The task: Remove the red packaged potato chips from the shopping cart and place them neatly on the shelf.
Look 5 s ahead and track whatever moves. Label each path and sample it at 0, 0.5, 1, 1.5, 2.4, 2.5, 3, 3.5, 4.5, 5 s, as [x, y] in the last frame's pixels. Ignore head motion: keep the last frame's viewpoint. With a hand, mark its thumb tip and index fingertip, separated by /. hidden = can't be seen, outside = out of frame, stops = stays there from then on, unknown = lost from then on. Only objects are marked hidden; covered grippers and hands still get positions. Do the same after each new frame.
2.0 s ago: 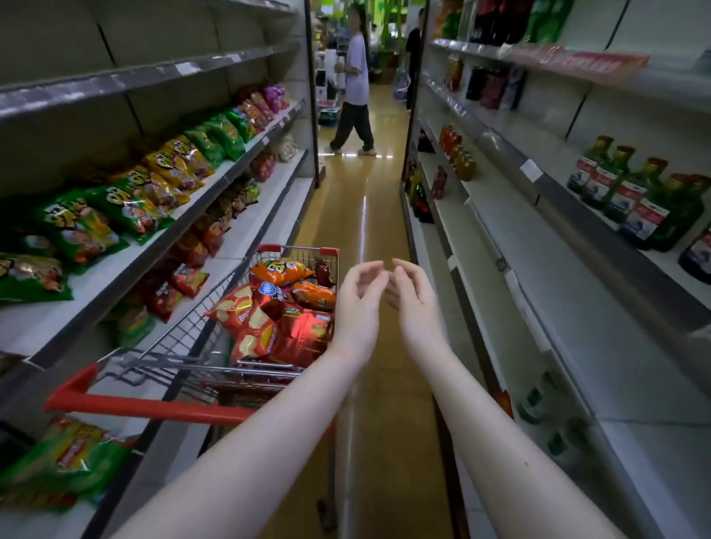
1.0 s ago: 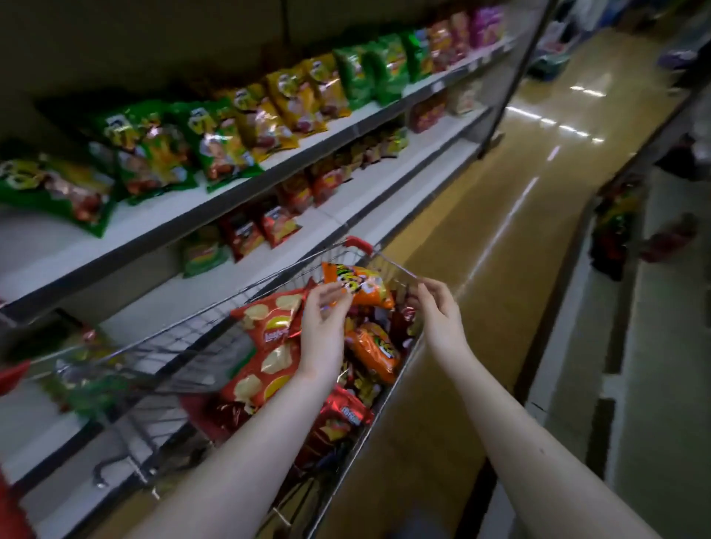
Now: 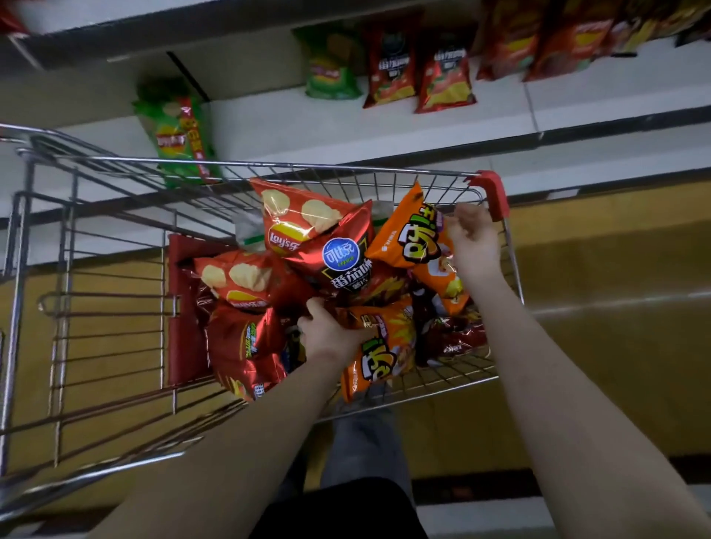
orange potato snack bag: [380, 347] [371, 297] [363, 275] [283, 245] outside hidden outside outside outside outside
orange potato snack bag: [424, 247] [427, 246] [424, 226] [378, 160] outside outside outside outside outside outside
left hand: [377, 326]/[325, 301] [357, 276]/[335, 256] [323, 218]/[317, 226] [270, 217]/[213, 179] unknown
right hand: [448, 217]/[454, 207] [426, 231]/[436, 200] [418, 232]/[434, 205] [346, 161]/[389, 119] outside unknown

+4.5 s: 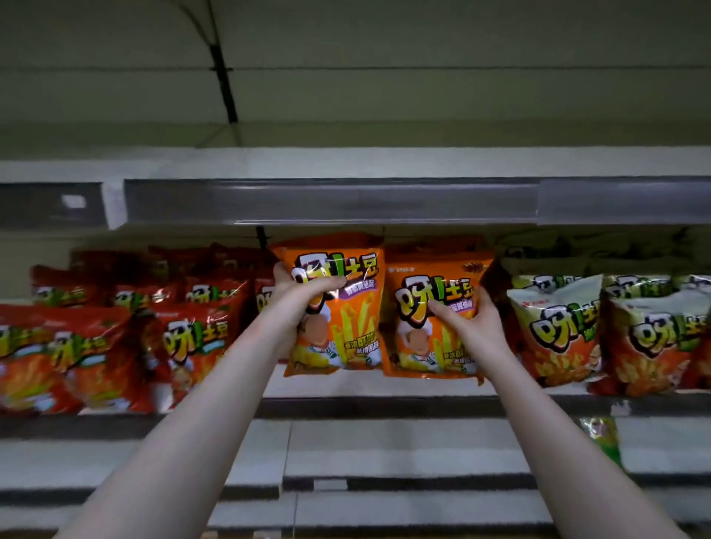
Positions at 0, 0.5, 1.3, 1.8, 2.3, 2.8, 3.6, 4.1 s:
orange potato snack bag: [333, 306] [366, 295] [371, 305] [365, 296] [449, 342] hidden hidden hidden
orange potato snack bag: [433, 315] [449, 312] [446, 338] [446, 339] [522, 376] hidden hidden hidden
left hand: [349, 274]/[307, 262] [371, 290]/[340, 276] [371, 297]/[329, 281] [407, 283]/[380, 268] outside/[700, 336] outside outside outside
right hand: [430, 303]/[452, 283] [449, 307]/[468, 297] [446, 340]/[472, 318] [460, 332]/[506, 313] outside outside outside outside

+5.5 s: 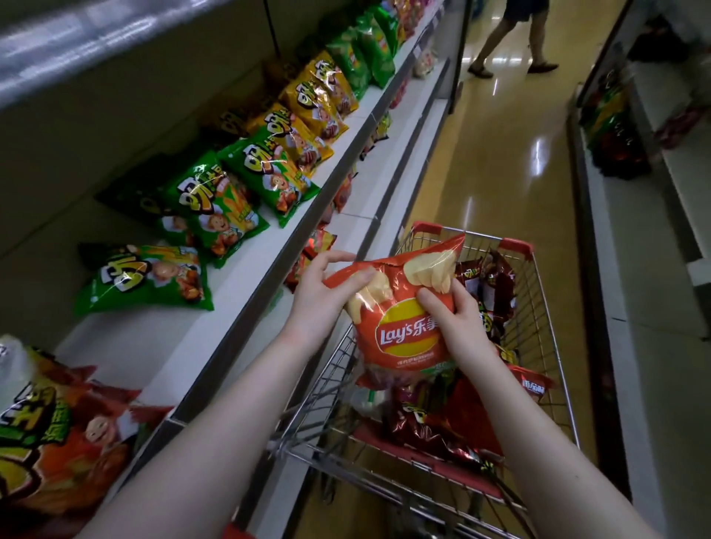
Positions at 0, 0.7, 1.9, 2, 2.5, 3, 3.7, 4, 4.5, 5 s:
red Lay's chip bag: [402, 313] [466, 307] [471, 311] [472, 312] [554, 396] outside outside outside [663, 111] [603, 64]
red Lay's chip bag: hidden [392, 324] [386, 317] [383, 309] [393, 344] [532, 388] [639, 271] [604, 197] [567, 135] [538, 94]
left hand: [372, 265]/[358, 256] [417, 342]/[399, 356] [386, 324]/[369, 320] [383, 314]/[364, 307] [354, 322]/[333, 309] [508, 346]/[472, 323] [629, 221]/[590, 233] [588, 143]/[562, 165] [582, 90]/[522, 118] [543, 57]/[504, 85]
right hand: [412, 288]/[420, 271] [484, 282]/[490, 283] [485, 284]/[488, 286] [486, 281]/[488, 283] [593, 338]/[577, 340] outside outside outside [668, 71]/[644, 96] [602, 35]/[592, 53]

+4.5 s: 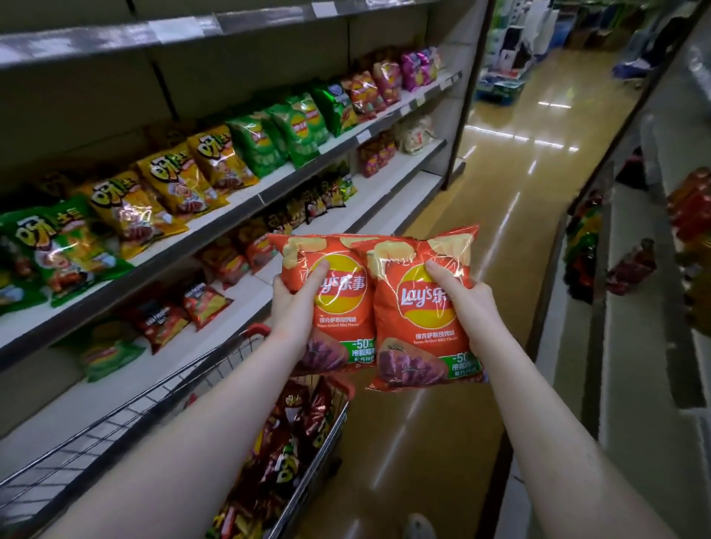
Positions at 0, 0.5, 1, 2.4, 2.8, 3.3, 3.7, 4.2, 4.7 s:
red Lay's chip bag: [425, 309] [442, 215] [403, 169] [293, 241] [276, 246] [276, 248] [268, 256] stops
red Lay's chip bag: [331, 300] [356, 242] [340, 201] [259, 271] [238, 271] stops
left hand: [327, 259]/[292, 265] [364, 196]/[331, 212] [346, 157]/[320, 176] [257, 251]/[248, 266] [240, 257]/[232, 266] [238, 257]/[218, 277] [274, 233]/[268, 237] [301, 154]/[294, 149] [310, 203]/[293, 198]
right hand: [424, 266]/[438, 276] [437, 187]/[447, 198] [398, 147]/[405, 160] [288, 229]/[288, 231] [274, 238]/[275, 236] [272, 232]/[278, 226] [291, 215]/[287, 213] [312, 149]/[297, 150] [305, 179]/[281, 181]

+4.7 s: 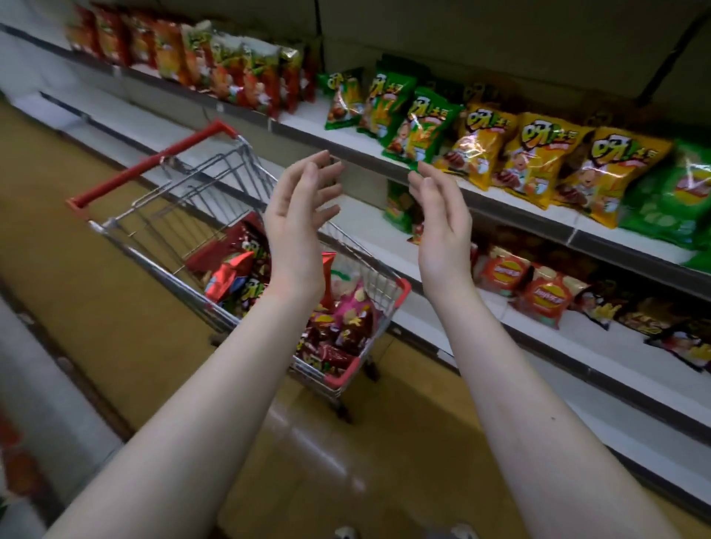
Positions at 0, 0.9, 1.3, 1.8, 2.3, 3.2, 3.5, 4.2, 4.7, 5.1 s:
red Copico tomato chip bag: [228, 275] [228, 275] [228, 275] [231, 264] [218, 186] [269, 170] [285, 180] [310, 221] [322, 214] [364, 227]
red Copico tomato chip bag: [327, 278] [327, 278] [327, 278] [327, 278] [327, 278] [327, 278] [327, 278] [307, 261] [319, 220] [333, 220]
left hand: [312, 167]/[331, 158] [212, 185]/[219, 181] [236, 202]/[237, 199] [241, 271]/[249, 251] [221, 179]/[250, 185] [255, 159]/[265, 174] [281, 200]/[282, 212] [307, 275]/[309, 263] [327, 222]/[330, 214] [334, 208]/[332, 203]
right hand: [425, 182]/[416, 164] [272, 196]/[268, 195] [255, 210]/[254, 210] [265, 225]/[267, 225] [235, 174]/[256, 182] [286, 160]/[292, 166] [304, 170]/[311, 175] [329, 217]/[333, 220] [346, 209]/[351, 215] [392, 210]/[405, 227]

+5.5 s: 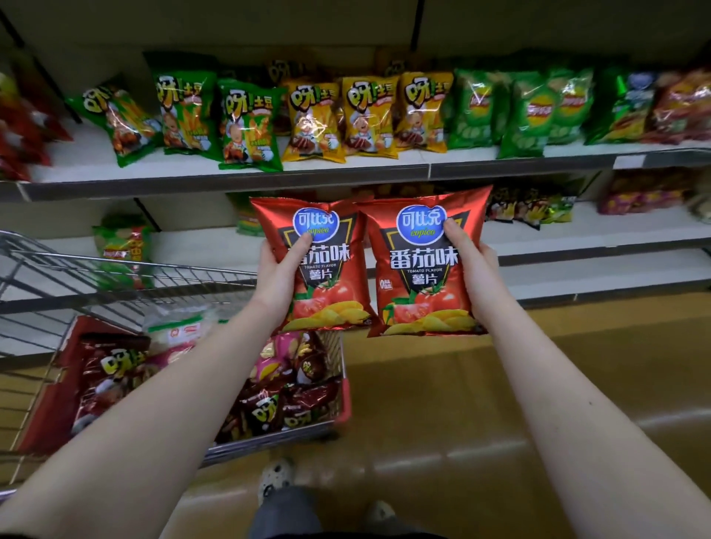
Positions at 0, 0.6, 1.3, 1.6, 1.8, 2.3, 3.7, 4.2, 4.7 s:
red Copico tomato chip bag: [425, 264] [479, 245] [494, 211] [461, 218] [421, 217] [358, 233] [342, 234] [349, 226] [349, 226]
red Copico tomato chip bag: [317, 264] [389, 226] [451, 207] [411, 211] [374, 214] [321, 227] [314, 227] [326, 219] [326, 219]
left hand: [315, 231]/[294, 229] [374, 208]/[353, 204] [407, 221]/[392, 225] [380, 225]/[360, 232] [349, 224]/[333, 228] [307, 229]/[293, 229] [303, 218]/[286, 222] [318, 216]/[302, 211] [374, 197]/[353, 186]
right hand: [444, 222]/[453, 239] [496, 214]/[499, 221] [487, 200]/[488, 200] [454, 212]/[458, 210] [417, 211]/[420, 208] [360, 224]/[362, 225] [345, 227]/[357, 230] [351, 216]/[354, 214] [392, 191]/[380, 191]

